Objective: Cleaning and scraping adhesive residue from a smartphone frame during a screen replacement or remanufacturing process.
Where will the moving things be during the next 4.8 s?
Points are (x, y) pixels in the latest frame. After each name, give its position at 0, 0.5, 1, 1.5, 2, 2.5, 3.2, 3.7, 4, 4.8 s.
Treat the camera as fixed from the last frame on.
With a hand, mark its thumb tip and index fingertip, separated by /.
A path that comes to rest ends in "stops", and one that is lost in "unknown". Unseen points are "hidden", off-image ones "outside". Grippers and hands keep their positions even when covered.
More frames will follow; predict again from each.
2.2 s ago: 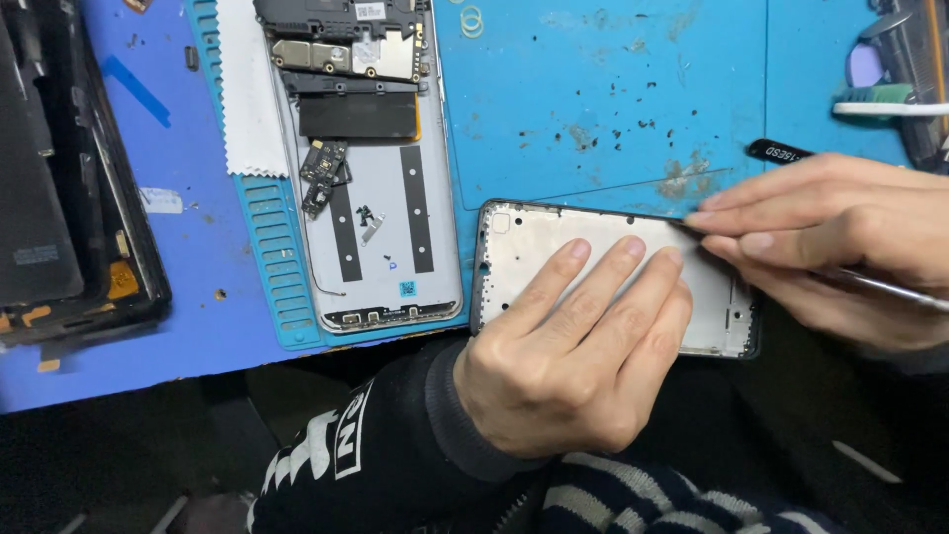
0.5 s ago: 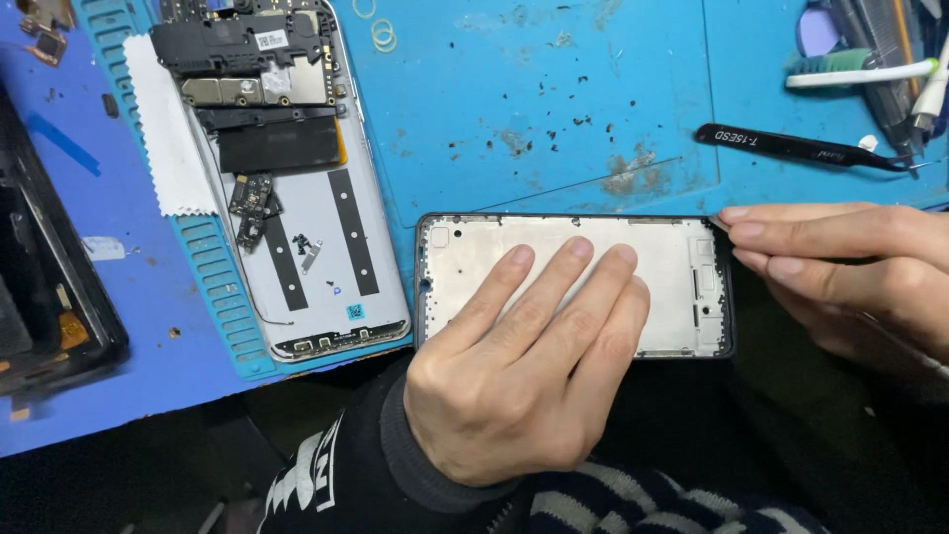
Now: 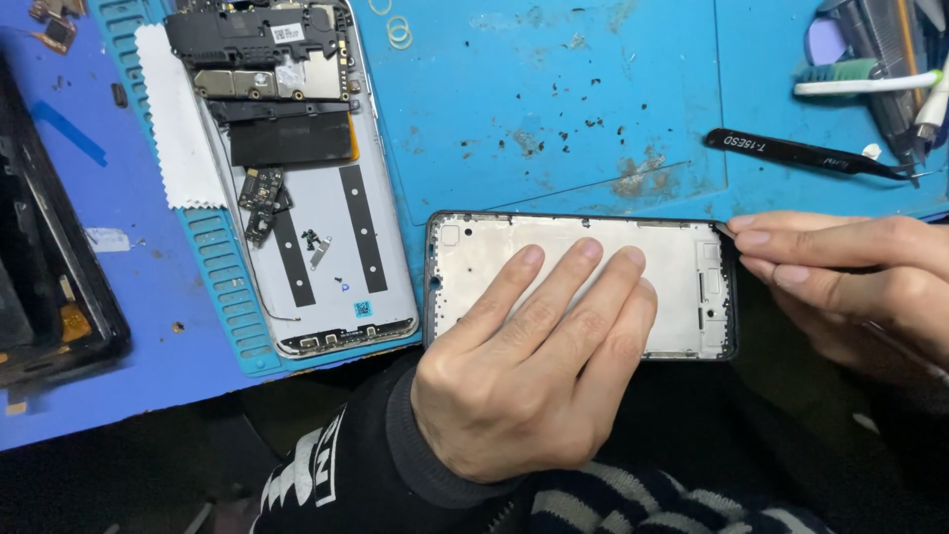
silver metal scraper spatula: (845, 307) (834, 281) (852, 282) (813, 274) (807, 274) (837, 277) (797, 289) (857, 288) (863, 285) (798, 293)
right hand: (763, 251)/(789, 253) (728, 257)/(763, 257) (753, 247)/(754, 243) (721, 257)/(749, 250) (712, 264)/(727, 251) (719, 255)/(755, 254) (711, 265)/(703, 249) (764, 253)/(784, 253) (767, 248)/(788, 253) (723, 282)/(721, 263)

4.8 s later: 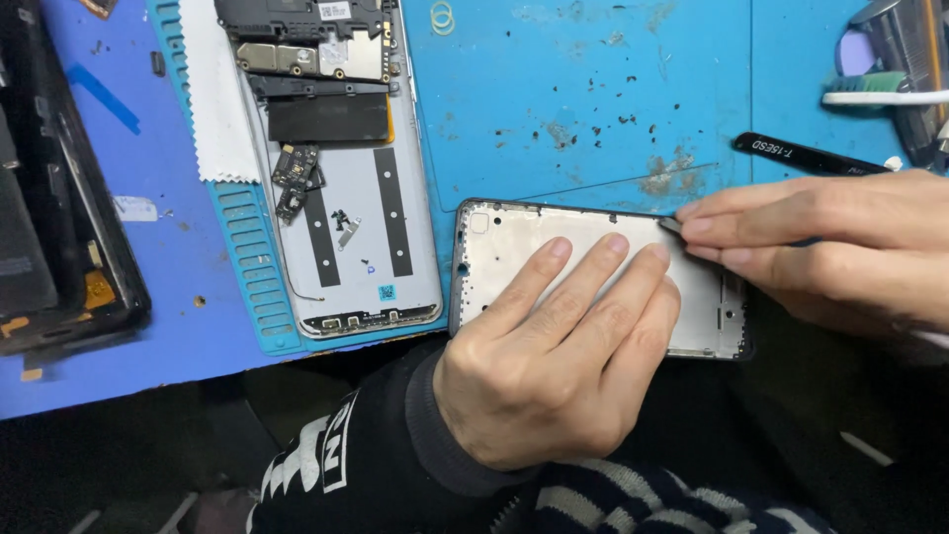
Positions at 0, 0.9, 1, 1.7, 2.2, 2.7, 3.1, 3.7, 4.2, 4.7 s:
smartphone frame with silver plate and black rim: (602, 280) (604, 281) (603, 285) (592, 280) (584, 284) stops
silver metal scraper spatula: (819, 291) (814, 285) (848, 285) (755, 283) (746, 281) (691, 291) (814, 286) (781, 268) (836, 254) (765, 279)
left hand: (646, 311)/(657, 281) (651, 324)/(657, 286) (649, 323)/(654, 285) (636, 338)/(633, 285) (630, 350)/(622, 287) (622, 351)/(618, 298) (637, 330)/(636, 279) (630, 336)/(631, 282) (623, 338)/(625, 290) (624, 338)/(624, 287)
right hand: (743, 279)/(744, 260) (745, 281)/(722, 251) (741, 258)/(760, 250) (645, 248)/(643, 232) (630, 252)/(634, 237) (609, 251)/(601, 229) (701, 259)/(732, 253) (719, 247)/(701, 243) (746, 240)/(732, 232) (689, 257)/(684, 252)

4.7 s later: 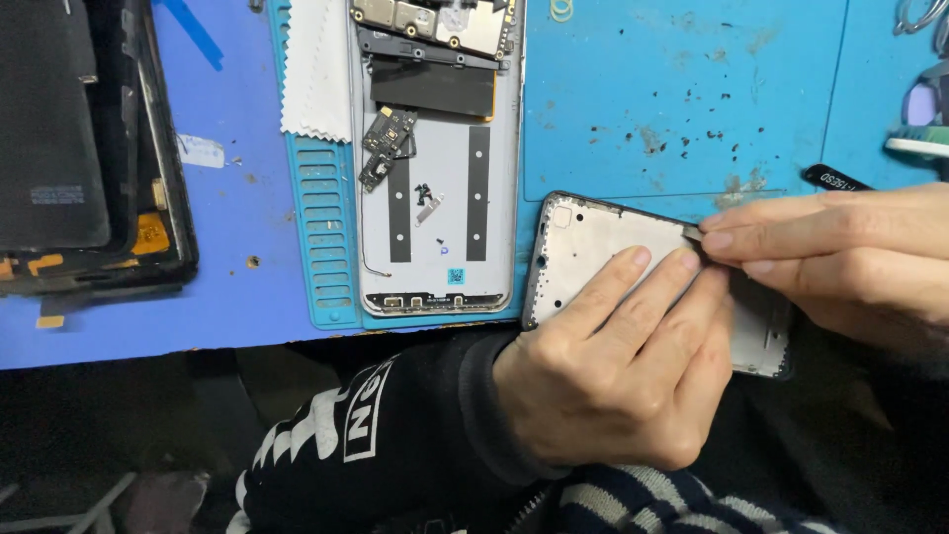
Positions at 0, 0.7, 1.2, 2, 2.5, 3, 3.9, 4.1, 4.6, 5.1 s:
silver metal scraper spatula: (836, 298) (833, 299) (831, 307) (834, 318) (828, 325) (835, 330) (836, 329) (833, 331) (835, 334) (842, 338)
right hand: (754, 269)/(756, 263) (758, 277)/(756, 264) (782, 285)/(747, 254) (766, 288)/(742, 259) (783, 303)/(738, 260) (764, 298)/(739, 266) (766, 307)/(737, 263) (764, 310)/(739, 262) (755, 298)/(752, 267) (758, 308)/(753, 271)

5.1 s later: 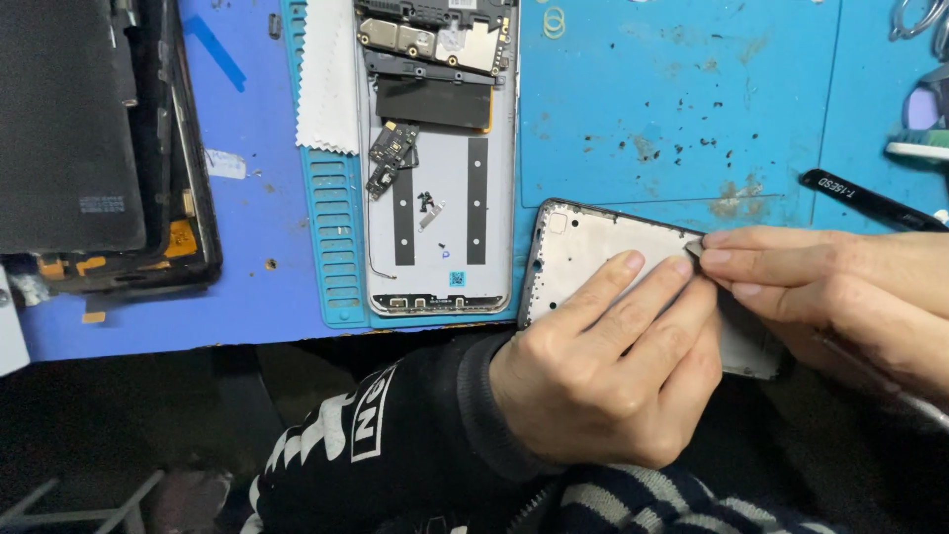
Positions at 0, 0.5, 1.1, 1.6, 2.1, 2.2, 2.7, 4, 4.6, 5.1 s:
silver metal scraper spatula: (830, 344) (828, 342) (822, 334) (829, 334) (838, 315) (824, 318) (824, 314) (820, 340) (819, 340) (868, 314)
right hand: (750, 315)/(742, 279) (751, 314)/(736, 272) (760, 316)/(733, 277) (746, 308)/(735, 275) (750, 293)/(744, 272) (739, 296)/(731, 271) (734, 287)/(738, 269) (754, 325)/(727, 274) (744, 315)/(729, 275) (778, 261)/(776, 242)

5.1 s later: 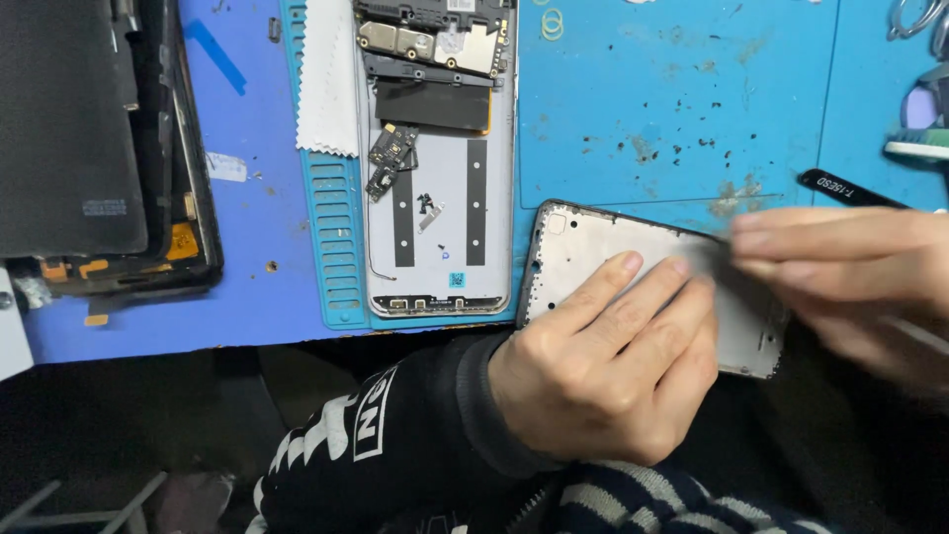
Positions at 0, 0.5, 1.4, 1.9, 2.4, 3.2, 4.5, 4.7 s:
silver metal scraper spatula: (867, 311) (889, 157) (897, 163) stops
black curved tweezers: (881, 202) (881, 202) (933, 209) outside outside (842, 267) (891, 235) (868, 272)
left hand: (690, 343)/(694, 306) (691, 325)/(712, 305) (702, 322)/(701, 302) (706, 327)/(709, 308) (701, 323)/(704, 305) (696, 338)/(695, 307) (703, 335)/(703, 312) (703, 342)/(707, 316)
right hand: (778, 260)/(775, 240) outside (937, 212)/(899, 198) (884, 192)/(900, 193) (943, 166)/outside (791, 267)/(842, 258) (823, 204)/(868, 193) (806, 224)/(841, 207)

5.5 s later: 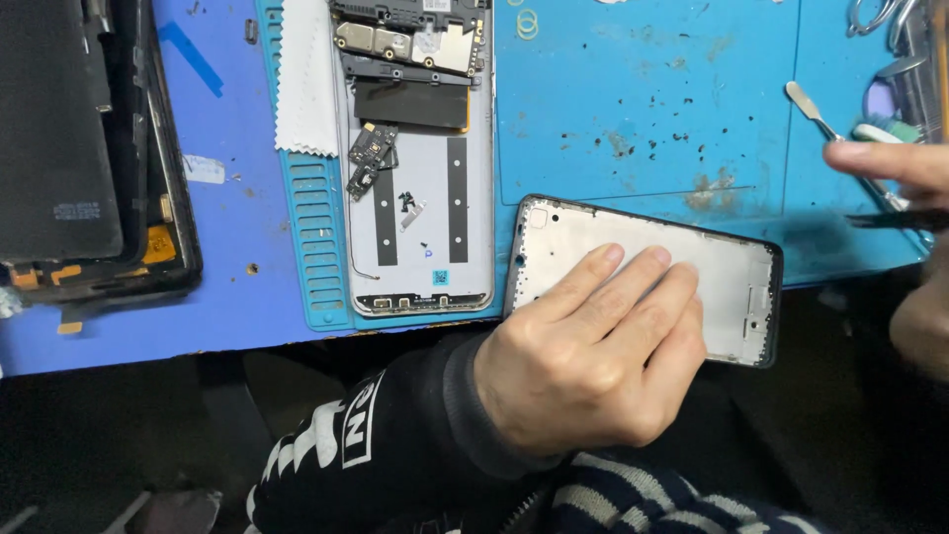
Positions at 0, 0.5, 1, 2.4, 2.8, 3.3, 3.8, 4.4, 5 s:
smartphone frame with silver plate and black rim: (644, 282) (646, 279) (645, 280) (648, 430) (597, 322) (600, 300) (602, 300) stops
black curved tweezers: (913, 220) (822, 243) (832, 238) (780, 372) (836, 243) (781, 312) (779, 299) (798, 275) (776, 268)
left hand: (678, 320)/(677, 299) (690, 322)/(672, 295) (686, 325)/(673, 299) (667, 450)/(661, 441) (625, 344)/(628, 333) (639, 344)/(629, 317) (647, 342)/(637, 314) stops
right hand: (867, 232)/(869, 218) (755, 232)/(804, 232) (761, 225)/(800, 224) (722, 365)/(732, 342) (785, 235)/(795, 232) (732, 282)/(735, 285) (744, 272)/(721, 272) (774, 261)/(788, 250) (740, 261)/(767, 251)

